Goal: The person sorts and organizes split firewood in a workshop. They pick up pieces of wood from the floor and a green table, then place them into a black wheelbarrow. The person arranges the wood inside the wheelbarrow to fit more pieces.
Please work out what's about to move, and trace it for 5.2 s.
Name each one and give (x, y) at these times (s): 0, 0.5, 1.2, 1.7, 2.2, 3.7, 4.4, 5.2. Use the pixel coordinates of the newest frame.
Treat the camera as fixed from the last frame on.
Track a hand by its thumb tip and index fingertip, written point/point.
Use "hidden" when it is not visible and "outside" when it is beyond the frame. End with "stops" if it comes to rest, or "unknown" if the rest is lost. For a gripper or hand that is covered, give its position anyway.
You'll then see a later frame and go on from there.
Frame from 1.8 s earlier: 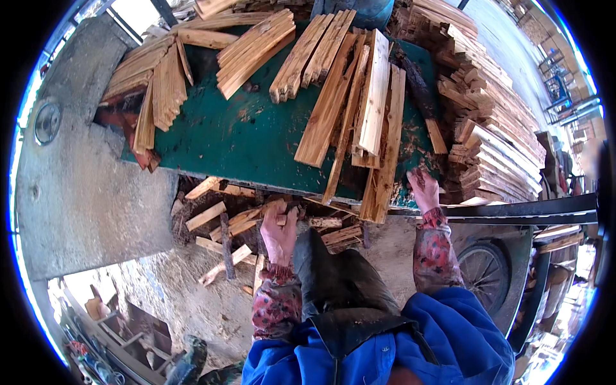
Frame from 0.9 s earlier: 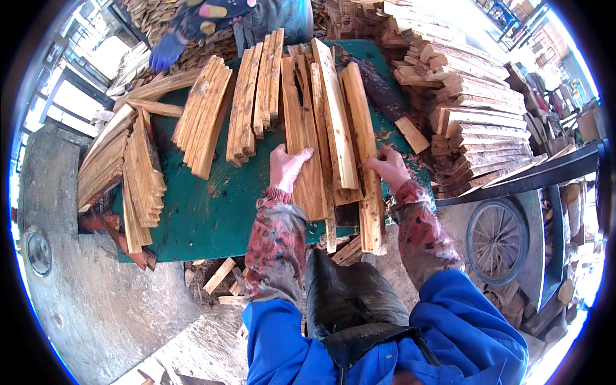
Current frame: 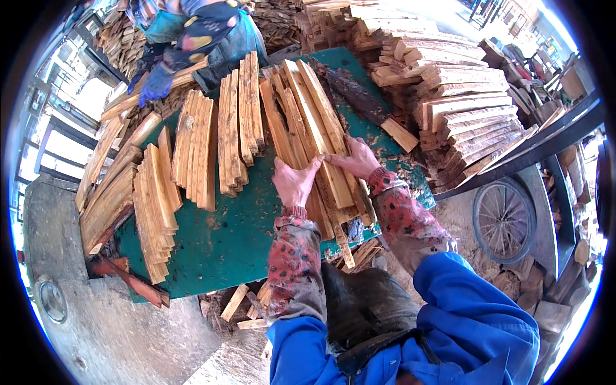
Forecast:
bundle of long split planks: (316, 149) (344, 214) (349, 216) (361, 229) (368, 247) (547, 243) (554, 197) (567, 177)
left hand: (321, 157)/(278, 160) (339, 244)/(313, 232) (332, 249)/(310, 247) (340, 250)/(344, 245) (347, 289)/(342, 276) (518, 264)/(512, 248) (537, 201)/(531, 199) (557, 167)/(550, 169)
right hand: (326, 159)/(347, 141) (364, 241)/(383, 209) (379, 243)/(382, 231) (392, 239)/(380, 225) (399, 275)/(390, 248) (533, 278)/(527, 263) (545, 215)/(537, 215) (560, 189)/(554, 186)

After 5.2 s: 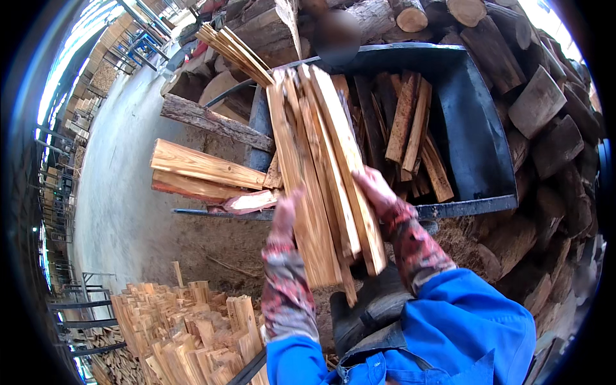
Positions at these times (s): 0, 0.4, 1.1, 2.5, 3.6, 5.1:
bundle of long split planks: (322, 173) (331, 120) (330, 122) (332, 126) (350, 246) hidden
left hand: (293, 185)/(300, 181) (316, 189)/(304, 189) (334, 286)/(331, 287) (345, 295)/(344, 295) (376, 348)/(378, 347) (426, 372)/(428, 368)
right hand: (352, 170)/(344, 169) (357, 171)/(360, 169) (374, 160)/(380, 158) (371, 164)/(372, 166) (347, 306)/(345, 300) (367, 376)/(365, 373)

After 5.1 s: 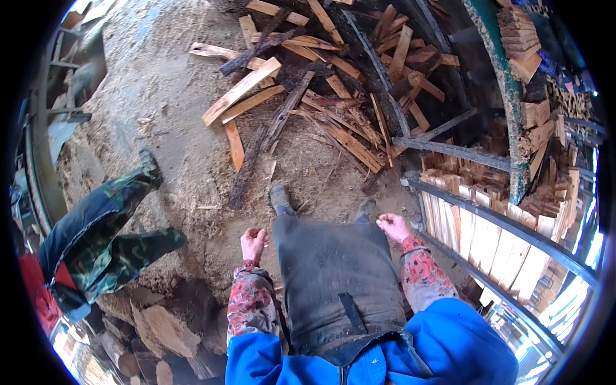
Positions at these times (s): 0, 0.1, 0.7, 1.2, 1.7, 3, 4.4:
bundle of rough wood scraps: (342, 125) (342, 125) (342, 125) (342, 125) (336, 132) (331, 169) (361, 288)
narrow pale wood stick: (381, 127) (381, 127) (380, 120) (379, 112) (346, 112) (343, 139) (393, 305)
left hand: (263, 230)/(261, 230) (272, 213)/(269, 214) (326, 167)/(321, 167) (333, 146)/(324, 147) (335, 145)/(330, 150) (336, 176)/(333, 173) (361, 312)/(363, 305)
right hand: (377, 221)/(378, 219) (375, 197)/(379, 196) (384, 131)/(390, 126) (382, 129)/(388, 123) (356, 138)/(366, 130) (344, 180)/(349, 167) (358, 322)/(359, 314)

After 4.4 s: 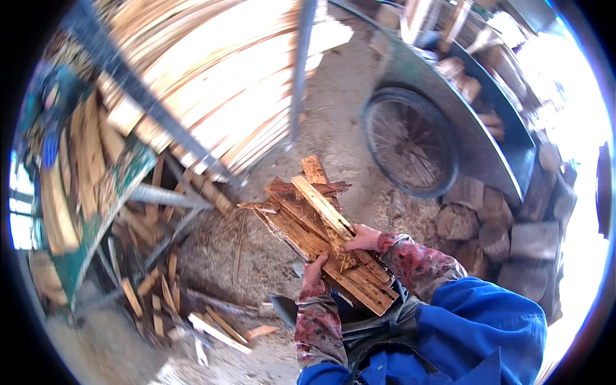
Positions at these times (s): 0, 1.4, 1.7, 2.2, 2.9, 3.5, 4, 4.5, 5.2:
bundle of rough wood scraps: (322, 236) (461, 92) (456, 94) (456, 94) (456, 94) hidden hidden hidden hidden
left hand: (327, 252)/(325, 245) (477, 75)/(464, 69) (424, 111)/(418, 110) (335, 247)/(333, 259) (294, 282)/(300, 285) (282, 312)/(290, 311) (225, 325)/(232, 326) (137, 289)/(138, 288) (101, 188)/(91, 186)
right hand: (343, 249)/(349, 235) (480, 99)/(479, 108) (461, 121)/(460, 127) (451, 122)/(453, 121) (312, 191)/(313, 186) (204, 195)/(203, 189) (185, 209)/(189, 204) (117, 150)/(123, 139) (123, 149)/(124, 139)

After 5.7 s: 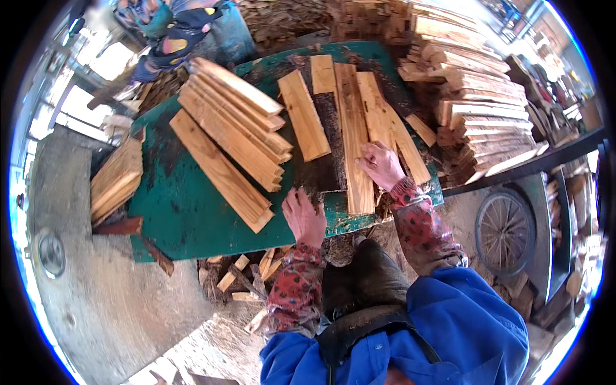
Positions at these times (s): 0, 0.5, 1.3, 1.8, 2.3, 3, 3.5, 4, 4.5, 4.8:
bundle of planks and bark slabs: (354, 135) (354, 135) (364, 136) (358, 139) (355, 134) (353, 129) (365, 183) (362, 195) (346, 219) (346, 218)
short flat pale plank: (304, 116) (304, 116) (335, 119) (346, 128) (346, 128) (350, 127) (362, 184) (373, 188) (357, 223) (357, 224)
left hand: (318, 205)/(300, 188) (332, 202)/(312, 186) (343, 158)/(312, 141) (324, 155)/(289, 150) (322, 141)/(306, 132) (333, 138)/(312, 127) (352, 200)/(336, 193) (368, 214)/(345, 209) (347, 251)/(334, 242) (344, 251)/(327, 237)
right hand: (359, 160)/(364, 146) (405, 120)/(414, 106) (395, 128)/(402, 114) (384, 127)/(399, 118) (380, 130)/(395, 117) (381, 133)/(394, 120) (392, 198)/(407, 172) (395, 203)/(398, 188) (378, 240)/(373, 226) (372, 236)/(366, 221)

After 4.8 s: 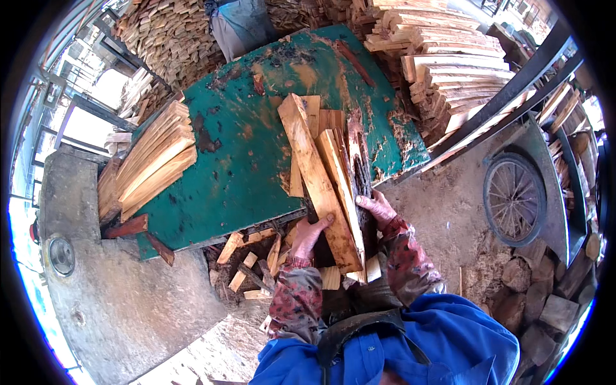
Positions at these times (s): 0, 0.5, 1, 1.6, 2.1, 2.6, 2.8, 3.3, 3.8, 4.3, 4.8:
bundle of planks and bark slabs: (330, 188) (336, 204) (371, 177) (486, 202) (509, 232) (520, 214) (526, 206) (561, 202) stops
short flat pale plank: (341, 191) (350, 209) (379, 229) (506, 249) (530, 254) (541, 223) (546, 213) (577, 209) hidden hidden hidden
left hand: (329, 219)/(315, 210) (338, 238)/(328, 225) (355, 271)/(330, 229) (480, 279)/(476, 249) (520, 261)/(517, 250) (534, 225)/(530, 218) (540, 213)/(535, 208) (572, 205)/(569, 203) (538, 201)/(536, 201) (480, 241)/(478, 248) (464, 268)/(463, 273)
right hand: (355, 200)/(353, 190) (365, 221)/(367, 202) (407, 270)/(415, 214) (508, 280)/(513, 247) (534, 268)/(528, 255) (545, 233)/(539, 228) (551, 224)/(545, 219) (580, 217)/(576, 214) (564, 229)/(561, 232) (558, 230)/(555, 233) (540, 233)/(543, 230)

